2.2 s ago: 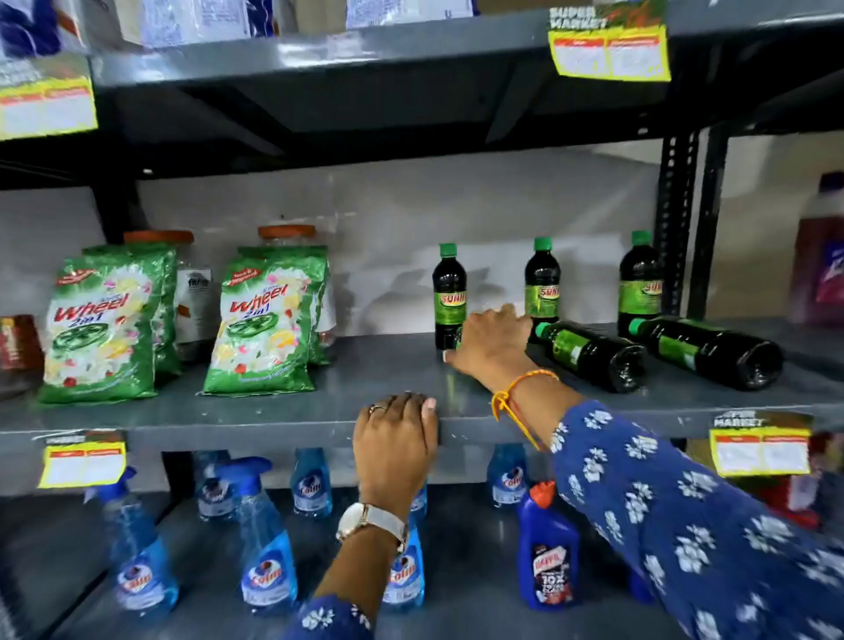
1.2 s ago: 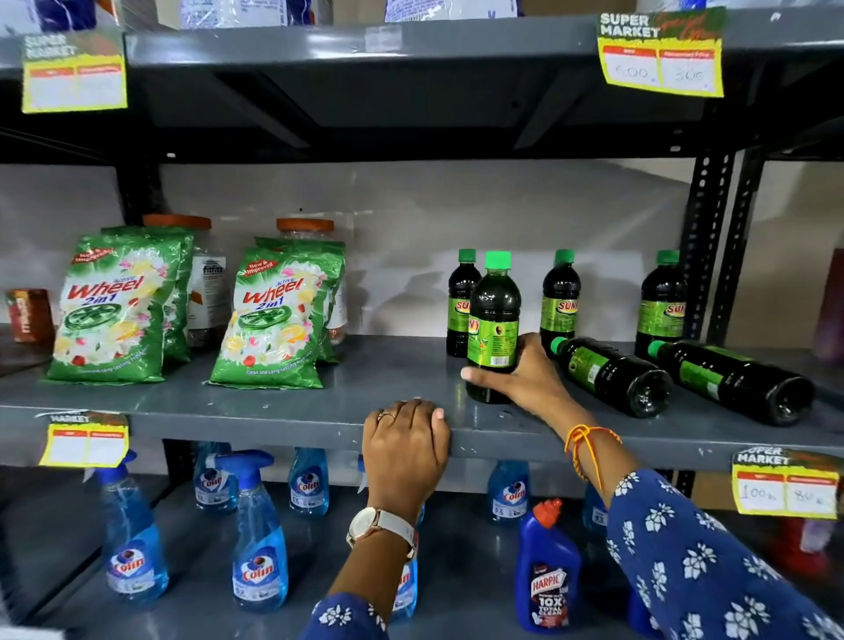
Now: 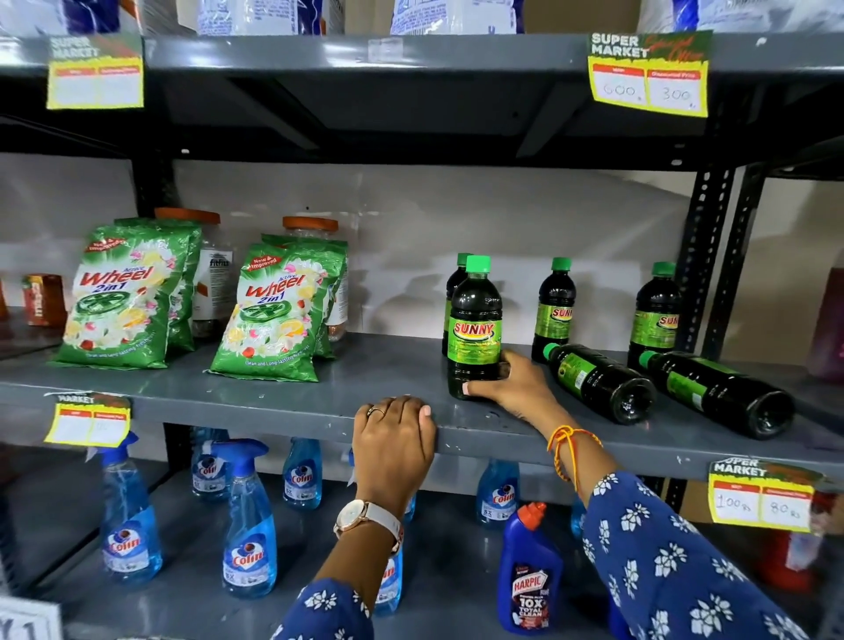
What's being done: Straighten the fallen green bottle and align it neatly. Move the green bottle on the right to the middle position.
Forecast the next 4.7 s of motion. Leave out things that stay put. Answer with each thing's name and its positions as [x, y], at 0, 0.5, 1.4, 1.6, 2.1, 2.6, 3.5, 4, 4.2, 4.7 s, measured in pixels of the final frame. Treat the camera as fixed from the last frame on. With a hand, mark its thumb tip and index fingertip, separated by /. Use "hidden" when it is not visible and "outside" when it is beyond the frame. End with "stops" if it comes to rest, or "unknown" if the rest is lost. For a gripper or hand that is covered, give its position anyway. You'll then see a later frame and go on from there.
dark Sunny bottle with green cap and label: [599, 383] [599, 383] [598, 358] [614, 339] [605, 340] [597, 338] [615, 352] stops
dark Sunny bottle with green cap and label: [717, 392] [717, 392] [717, 392] [717, 392] [717, 392] [717, 392] [717, 392] [717, 392] [717, 392] [694, 370]
left hand: [421, 407]/[419, 417] [421, 409]/[417, 422] [571, 420]/[562, 435] [569, 419]/[561, 426] [567, 419]/[560, 426] [565, 420]/[560, 427] [573, 421]/[560, 436] [573, 418]/[560, 432] [600, 413]/[584, 398] [735, 431]/[711, 458]
right hand: [462, 390]/[475, 359] [464, 412]/[476, 382] [592, 370]/[618, 357] [594, 359]/[623, 356] [589, 381]/[620, 340] [584, 383]/[608, 354] [605, 404]/[617, 373] [613, 406]/[625, 377] [687, 336]/[705, 328] [703, 382]/[722, 360]

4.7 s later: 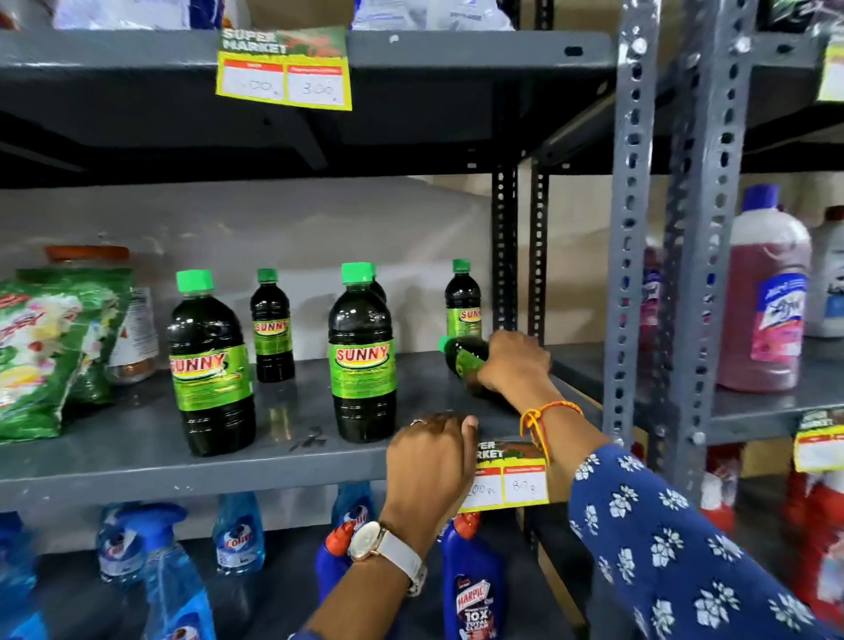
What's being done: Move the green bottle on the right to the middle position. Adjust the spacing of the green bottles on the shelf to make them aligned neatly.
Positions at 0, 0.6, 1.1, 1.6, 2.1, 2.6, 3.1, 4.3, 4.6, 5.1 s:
dark Sunny bottle with green cap and label: [472, 360] [494, 338] [489, 338] [480, 339] [478, 339] [489, 346] stops
left hand: [468, 416]/[460, 448] [466, 417]/[448, 440] [471, 410]/[447, 441] [464, 413]/[447, 437] [461, 417]/[444, 440] [466, 402]/[447, 417] [464, 404]/[445, 424] [236, 385]/[153, 338] [252, 412]/[190, 399] [246, 413]/[188, 401]
right hand: [472, 371]/[493, 347] [464, 372]/[490, 341] [478, 382]/[494, 346] [470, 380]/[507, 334] [470, 380]/[487, 350] [484, 391]/[488, 365] [486, 395]/[493, 368] [320, 378]/[391, 324] [323, 427]/[386, 380] [325, 430]/[384, 382]

